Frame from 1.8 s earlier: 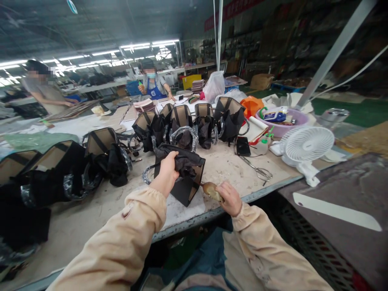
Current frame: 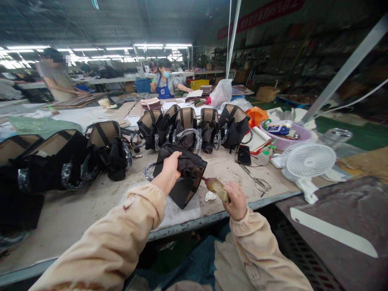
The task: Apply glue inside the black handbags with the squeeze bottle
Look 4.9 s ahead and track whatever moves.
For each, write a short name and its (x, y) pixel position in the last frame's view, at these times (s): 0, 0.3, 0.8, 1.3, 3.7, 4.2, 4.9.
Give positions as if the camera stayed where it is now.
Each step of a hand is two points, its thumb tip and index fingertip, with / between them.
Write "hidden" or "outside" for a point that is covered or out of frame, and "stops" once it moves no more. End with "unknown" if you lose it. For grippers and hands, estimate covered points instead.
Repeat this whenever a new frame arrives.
amber glue squeeze bottle with red nozzle: (216, 188) (223, 179) (227, 175) (228, 175) (232, 174) stops
right hand: (224, 194)/(220, 191) (229, 185)/(229, 182) (232, 180)/(232, 178) (233, 180)/(232, 177) (239, 171)/(237, 173) stops

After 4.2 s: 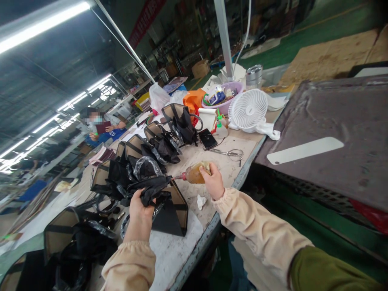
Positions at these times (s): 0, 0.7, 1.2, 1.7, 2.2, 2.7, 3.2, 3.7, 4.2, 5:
amber glue squeeze bottle with red nozzle: (197, 174) (197, 174) (195, 174) (194, 175) (194, 174) (193, 174) (192, 175) (192, 177) (192, 180) (194, 180)
right hand: (200, 167)/(202, 169) (201, 168)/(202, 170) (198, 169)/(200, 168) (197, 171)/(199, 170) (197, 169)/(199, 168) (196, 169)/(199, 168) (194, 174)/(197, 171) (194, 175)/(196, 170) (194, 179)/(195, 174) (196, 176)/(199, 174)

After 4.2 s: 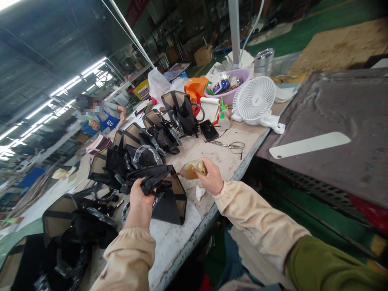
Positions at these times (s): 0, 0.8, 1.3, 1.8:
amber glue squeeze bottle with red nozzle: (192, 171) (194, 171) (194, 180) (216, 168)
right hand: (195, 169)/(196, 165) (197, 166)/(199, 165) (195, 170)/(196, 172) (215, 170)/(212, 162)

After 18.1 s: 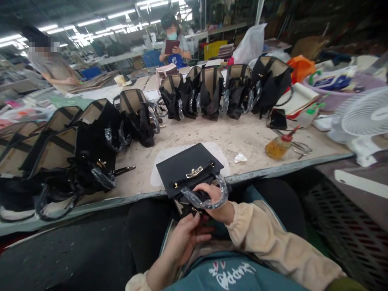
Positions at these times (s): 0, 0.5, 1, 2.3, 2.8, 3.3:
black handbag with tan side panels: (190, 173) (186, 174) (188, 176) (179, 166) (176, 163) (173, 160)
left hand: (200, 214)/(206, 218) (203, 218)/(215, 220) (194, 210)/(197, 206) (184, 193)/(184, 193) unknown
right hand: (197, 200)/(194, 192) (190, 207)/(188, 196) (193, 214)/(195, 211) (223, 212)/(214, 205) (239, 174)/(237, 166) (199, 176)/(197, 156)

